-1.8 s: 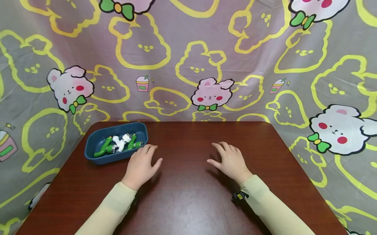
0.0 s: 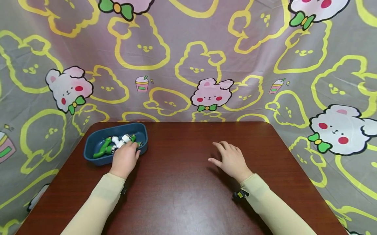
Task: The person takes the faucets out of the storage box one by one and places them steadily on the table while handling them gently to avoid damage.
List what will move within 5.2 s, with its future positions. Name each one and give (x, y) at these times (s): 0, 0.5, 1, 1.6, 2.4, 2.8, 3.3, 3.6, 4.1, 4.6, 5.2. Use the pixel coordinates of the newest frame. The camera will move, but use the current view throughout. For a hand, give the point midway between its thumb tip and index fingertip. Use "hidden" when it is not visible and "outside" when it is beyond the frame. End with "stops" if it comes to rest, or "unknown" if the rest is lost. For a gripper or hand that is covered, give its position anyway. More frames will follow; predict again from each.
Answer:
dark blue plastic storage box: (116, 144) (116, 143) (116, 143) (119, 144) (127, 144) (132, 144) (138, 143) (142, 144) (146, 143) (152, 144) (158, 143)
white faucet: (120, 142) (120, 142) (120, 142) (124, 143) (131, 143) (136, 143) (141, 142) (145, 142) (150, 143) (155, 142) (161, 143)
left hand: (138, 150) (139, 148) (140, 148) (144, 148) (152, 150) (156, 151) (162, 152) (165, 152) (170, 153) (175, 154) (181, 155)

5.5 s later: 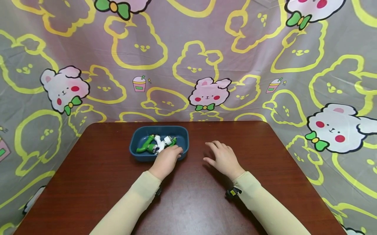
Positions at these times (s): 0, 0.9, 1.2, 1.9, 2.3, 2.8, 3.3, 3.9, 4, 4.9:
dark blue plastic storage box: (159, 144) (166, 144) (167, 144) (167, 144) (167, 144) (167, 144) (167, 145) (167, 145) (168, 144) (175, 144)
white faucet: (161, 143) (168, 144) (169, 144) (169, 144) (169, 144) (169, 144) (169, 144) (169, 145) (169, 144) (176, 145)
left hand: (182, 155) (190, 157) (190, 157) (174, 154) (163, 155) (153, 157) (148, 158) (147, 157) (148, 157) (153, 156)
right hand: (205, 151) (203, 152) (203, 153) (202, 154) (199, 155) (193, 155) (191, 156) (191, 156) (191, 156) (199, 156)

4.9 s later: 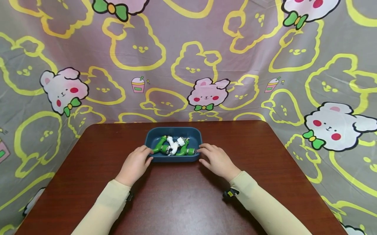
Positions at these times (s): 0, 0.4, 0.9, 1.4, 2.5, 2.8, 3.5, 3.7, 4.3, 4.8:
dark blue plastic storage box: (174, 144) (176, 144) (179, 145) (181, 144) stops
white faucet: (175, 145) (177, 144) (180, 145) (182, 145) (182, 145) stops
left hand: (153, 156) (154, 157) (158, 156) (161, 156) (155, 151) (153, 149) (153, 148) (153, 147) (152, 147) (156, 147)
right hand: (198, 156) (200, 156) (203, 155) (205, 155) (208, 149) (210, 146) stops

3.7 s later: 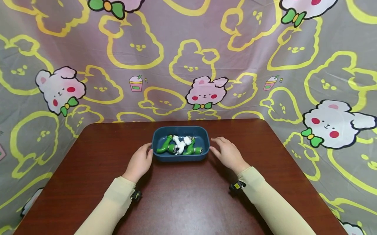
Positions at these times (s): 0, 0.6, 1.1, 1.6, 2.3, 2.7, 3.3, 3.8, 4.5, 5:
dark blue plastic storage box: (180, 144) (180, 144) (183, 144) (185, 144) stops
left hand: (151, 146) (151, 147) (154, 146) (157, 147) (159, 148) (160, 147) (160, 143) stops

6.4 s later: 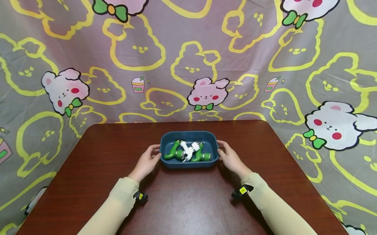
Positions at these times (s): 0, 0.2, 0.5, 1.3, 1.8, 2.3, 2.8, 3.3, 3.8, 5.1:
left hand: (160, 150) (159, 151) (159, 152) (159, 154) (159, 155) (159, 153) (164, 154) (167, 157) (167, 158) unknown
right hand: (217, 145) (217, 146) (217, 148) (218, 150) (218, 150) (218, 149) (218, 146) (215, 143) (205, 145) (192, 152)

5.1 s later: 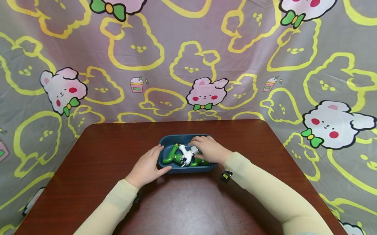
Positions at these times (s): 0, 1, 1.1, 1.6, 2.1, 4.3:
white faucet: (188, 154) (188, 154) (188, 154) (188, 154) (189, 155) (211, 125)
right hand: (191, 152) (191, 152) (191, 152) (191, 153) (192, 151) (217, 127)

